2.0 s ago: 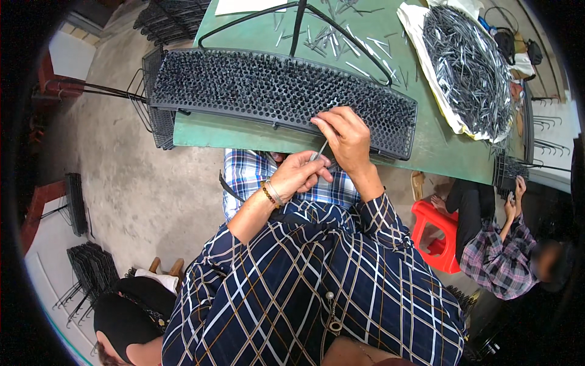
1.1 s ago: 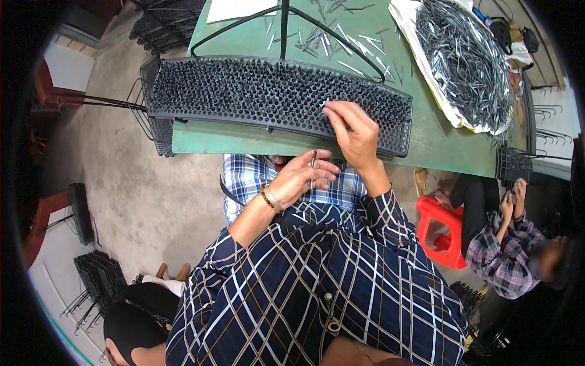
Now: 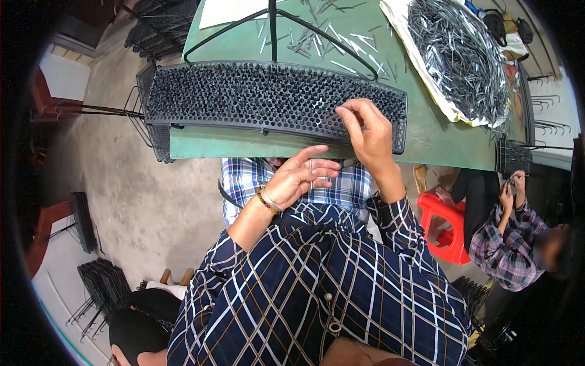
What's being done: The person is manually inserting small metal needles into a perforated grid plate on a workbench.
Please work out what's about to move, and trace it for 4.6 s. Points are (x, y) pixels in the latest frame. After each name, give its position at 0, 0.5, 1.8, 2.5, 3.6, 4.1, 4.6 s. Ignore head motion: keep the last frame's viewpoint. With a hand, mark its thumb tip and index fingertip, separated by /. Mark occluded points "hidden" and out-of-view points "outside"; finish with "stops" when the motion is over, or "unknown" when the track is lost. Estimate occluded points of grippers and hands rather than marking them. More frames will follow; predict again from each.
left hand: (319, 172)/(329, 149) (307, 159)/(318, 143) (304, 158)/(317, 151) (407, 132)/(411, 129) (448, 91)/(449, 80) (450, 90)/(447, 84) (446, 95)/(446, 87)
right hand: (344, 111)/(346, 108) (323, 125)/(324, 118) (321, 130)/(323, 118) (430, 135)/(432, 131) (424, 138)/(427, 134) stops

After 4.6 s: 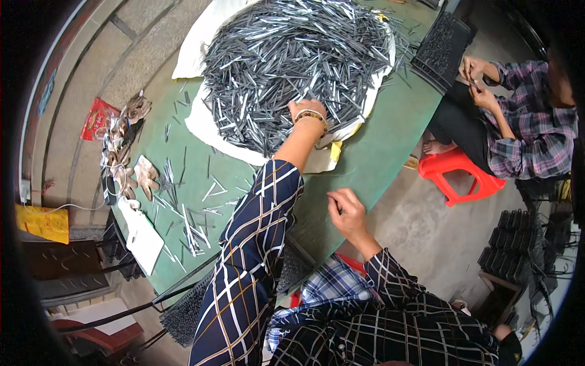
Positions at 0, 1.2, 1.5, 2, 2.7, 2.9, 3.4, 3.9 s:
bundle of metal needles: hidden hidden (283, 101) (251, 115) (193, 153) (205, 149) (190, 146) (235, 221)
left hand: (318, 117)/(311, 107) (319, 122)/(306, 112) (285, 84)/(282, 85) (253, 99)/(250, 99) (205, 148)/(199, 152) (213, 144)/(206, 149) (199, 137)/(203, 142) (246, 210)/(255, 220)

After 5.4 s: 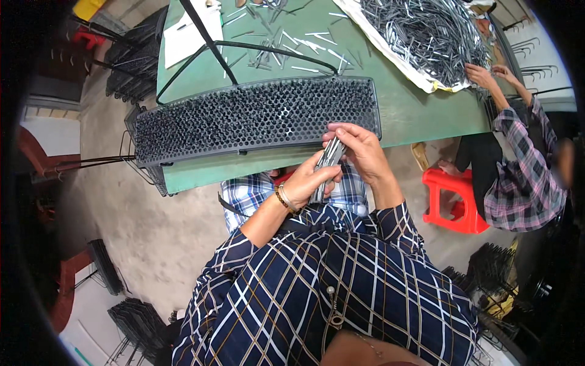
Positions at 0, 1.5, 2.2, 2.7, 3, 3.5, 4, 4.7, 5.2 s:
left hand: (339, 167)/(343, 160) (328, 161)/(333, 149) (337, 168)/(340, 154) (335, 161)/(340, 152) (335, 162)/(340, 153) (332, 163)/(336, 152) (333, 159)/(338, 149) (332, 160)/(338, 150) (336, 158)/(342, 148)
right hand: (340, 130)/(330, 126) (343, 111)/(345, 107) (343, 132)/(339, 134) (357, 102)/(358, 99) (350, 106)/(352, 102) (347, 111)/(349, 106) (367, 106)/(363, 104) (350, 111)/(354, 105) (351, 126)/(349, 125)

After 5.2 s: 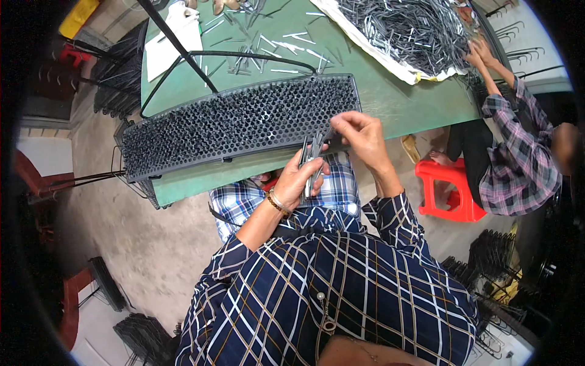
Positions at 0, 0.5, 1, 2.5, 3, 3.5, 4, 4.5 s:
right hand: (332, 124)/(330, 123) (338, 108)/(340, 104) (329, 130)/(323, 133) (353, 99)/(351, 97) (345, 110)/(344, 102) (347, 109)/(348, 102) (347, 110)/(350, 102) (334, 117)/(329, 117)

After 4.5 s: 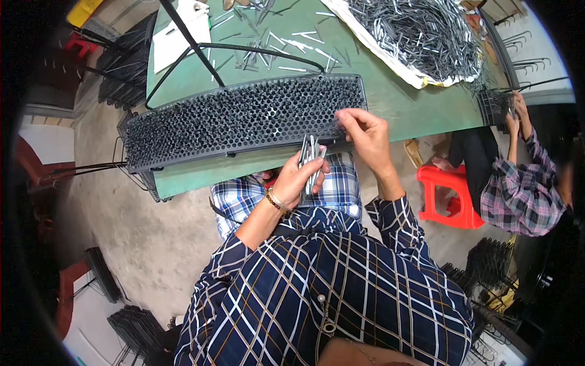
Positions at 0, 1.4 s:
right hand: (342, 117)/(336, 116) (331, 105)/(334, 104)

